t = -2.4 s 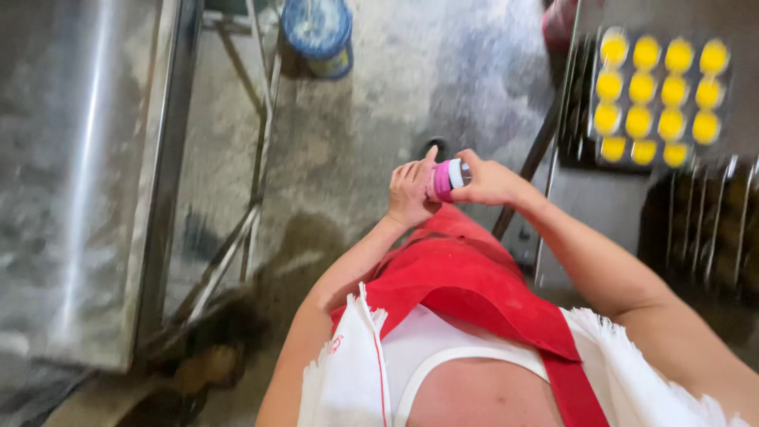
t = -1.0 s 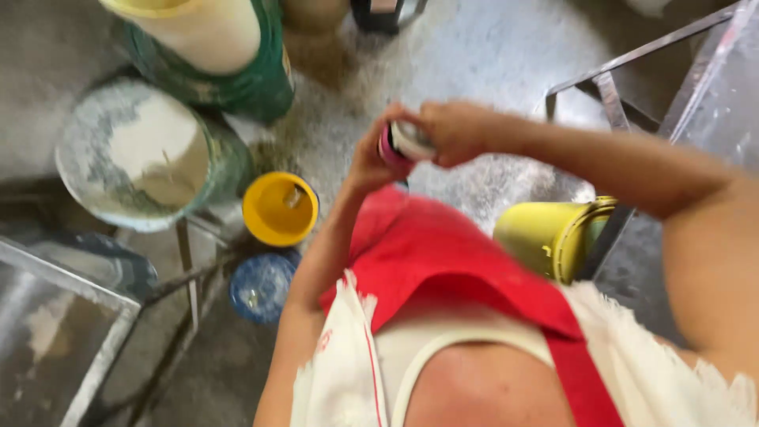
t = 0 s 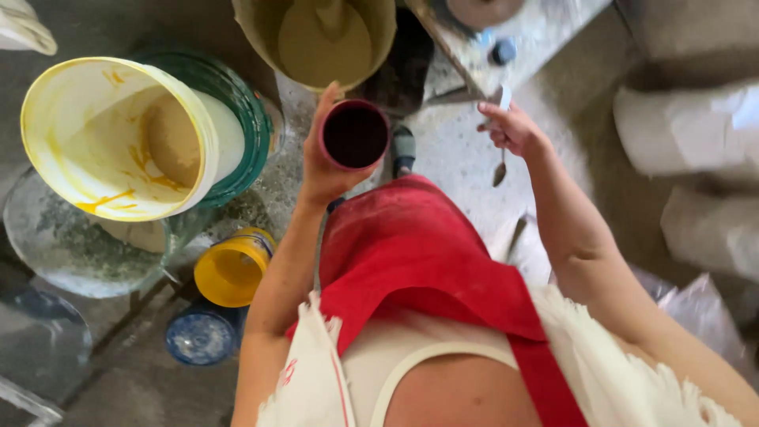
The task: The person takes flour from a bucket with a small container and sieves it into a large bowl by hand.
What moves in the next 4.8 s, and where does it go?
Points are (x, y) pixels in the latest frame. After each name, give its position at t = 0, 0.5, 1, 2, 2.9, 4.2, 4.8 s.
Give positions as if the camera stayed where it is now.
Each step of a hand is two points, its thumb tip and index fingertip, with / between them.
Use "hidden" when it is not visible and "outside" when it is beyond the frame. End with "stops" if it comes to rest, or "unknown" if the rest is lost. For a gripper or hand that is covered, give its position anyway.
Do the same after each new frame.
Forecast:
pink canister of dark powder: (353, 136) (290, 79) (206, 118) (28, 174) (25, 182) (49, 204) (58, 203)
silver-white canister lid: (503, 101) (520, 28) (519, 35) stops
long metal spoon: (500, 164) (453, 123) (384, 63) (40, 137) (30, 147) (62, 187) (56, 177)
left hand: (378, 159)/(329, 88) (337, 86)/(237, 79) (247, 116)/(141, 137) (86, 174)/outside (79, 183)/outside (94, 203)/outside (105, 208)/outside
right hand: (481, 108)/(487, 104) (523, 34)/(536, 30) (413, 41)/(411, 57) outside/(52, 125) outside/(41, 127) (41, 170)/(77, 179) (22, 142)/(74, 160)

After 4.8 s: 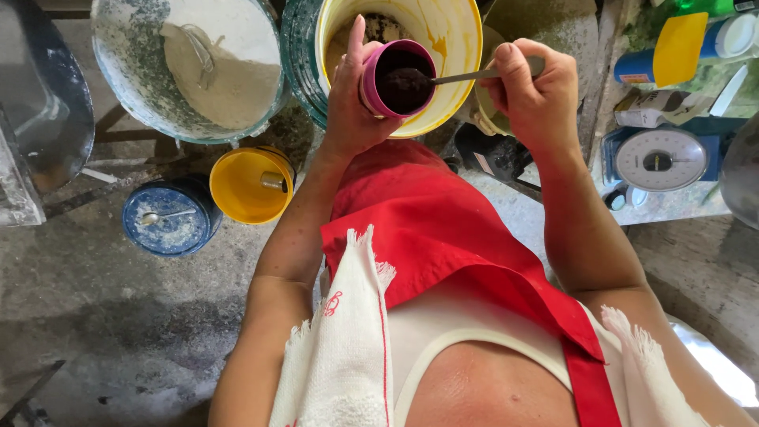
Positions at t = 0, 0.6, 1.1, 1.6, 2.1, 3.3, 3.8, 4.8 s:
pink canister of dark powder: (398, 79) (338, 70) (306, 85) (388, 72) (551, 132) (593, 213) (614, 212) (664, 202)
silver-white canister lid: (637, 196) (637, 196) (637, 196) (637, 196) (637, 196) (625, 220) (628, 221) (695, 211)
long metal spoon: (463, 77) (444, 31) (404, 37) (490, 79) (603, 249) (655, 258) (652, 259) hidden
left hand: (412, 111)/(361, 29) (362, 91)/(280, 24) (338, 106)/(245, 51) (420, 110)/(389, 22) (582, 174)/(597, 79) (605, 231)/(631, 208) (557, 218)/(588, 190) (406, 237)/(396, 229)
right hand: (504, 44)/(491, 80) (516, 15)/(495, 38) (423, 60)/(429, 63) (513, 104)/(507, 92) (642, 219)/(634, 220) (613, 230)/(646, 214) (614, 228)/(652, 212) (615, 225)/(637, 225)

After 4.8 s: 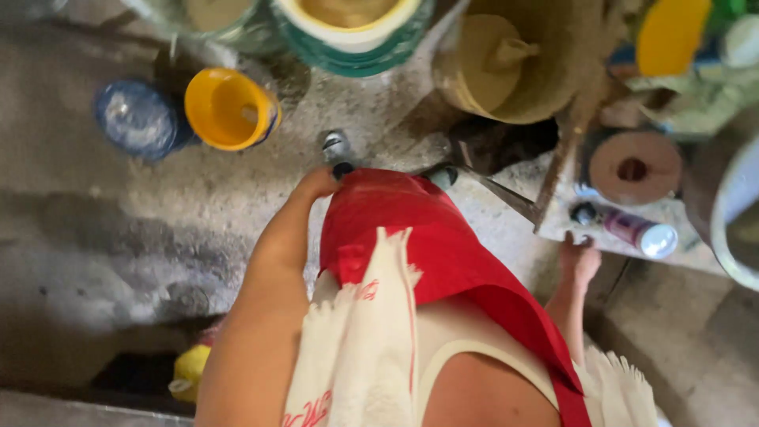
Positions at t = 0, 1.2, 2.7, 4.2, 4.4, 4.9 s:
blue plastic bucket: (157, 121) (157, 121) (86, 159) (243, 136) (232, 135) (187, 132)
flour-dusted blue bucket lid: (134, 119) (134, 119) (38, 158) (222, 117) (210, 121) (151, 121)
small metal spoon: (133, 111) (133, 111) (14, 162) hidden (186, 65) (150, 48)
left hand: (348, 181)/(343, 174) (148, 193)/(148, 199) (89, 205)/(45, 219) (209, 176)/(183, 156) (189, 175)/(164, 152) (141, 169)/(118, 142)
right hand: (566, 219)/(591, 227) (215, 126)/(221, 120) (491, 106)/(481, 137) (245, 112)/(228, 92) (213, 39)/(219, 27) (178, 103)/(182, 79)

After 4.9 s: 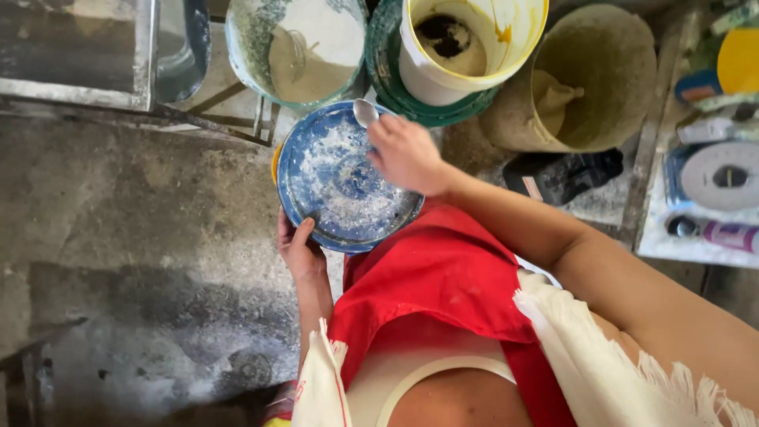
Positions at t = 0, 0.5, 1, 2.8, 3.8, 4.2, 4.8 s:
blue plastic bucket: (350, 186) (330, 177) (336, 175) (215, 233) (313, 127) (337, 132) (346, 52)
flour-dusted blue bucket lid: (350, 176) (333, 167) (341, 167) hidden (119, 108) stops
small metal spoon: (368, 116) (370, 100) (372, 85) hidden hidden (326, 126) outside
left hand: (310, 221)/(288, 200) (288, 211)/(266, 187) (268, 203)/(268, 179) (225, 278)/(204, 273) (305, 172)/(272, 139) (306, 150)/(282, 130) (307, 134)/(266, 116)
right hand: (370, 160)/(377, 139) (376, 128)/(381, 119) (376, 117)/(386, 99) unknown

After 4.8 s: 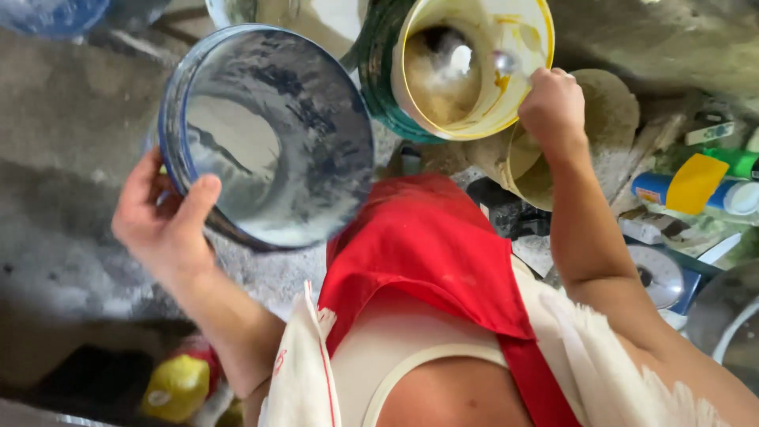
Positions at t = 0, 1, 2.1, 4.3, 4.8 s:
blue plastic bucket: (263, 139) (251, 204) (282, 174) (215, 224) (219, 219)
small metal spoon: (512, 65) hidden (358, 91) hidden hidden
left hand: (219, 180)/(177, 146) (206, 180)/(183, 151) (219, 151)/(194, 142) (154, 193)/(122, 181) unknown
right hand: (522, 92)/(522, 87) (227, 152)/(222, 149) (421, 81)/(418, 79) (230, 158)/(229, 149) (206, 169)/(199, 169)

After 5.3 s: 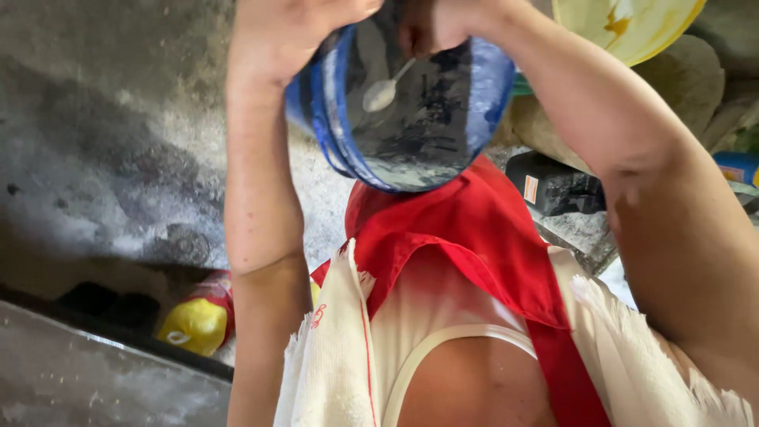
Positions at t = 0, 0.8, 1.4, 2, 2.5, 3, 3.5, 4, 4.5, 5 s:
blue plastic bucket: (403, 89) (391, 83) (470, 44) (401, 20) (416, 20) (428, 24) (339, 22) (207, 85) (193, 82) (188, 66)
small metal spoon: (390, 85) outside (574, 21) (462, 49) outside outside outside (254, 67) (191, 7) hidden
left hand: (362, 9)/outside (339, 82)/(312, 50) outside outside outside (366, 6)/outside (273, 20)/outside (151, 115)/(132, 103) (136, 112)/(124, 102) (127, 95)/(129, 94)
right hand: (420, 56)/(406, 57) outside (374, 27)/(372, 19) (518, 21)/(503, 19) outside outside outside (269, 58)/(262, 58) (212, 7)/outside outside

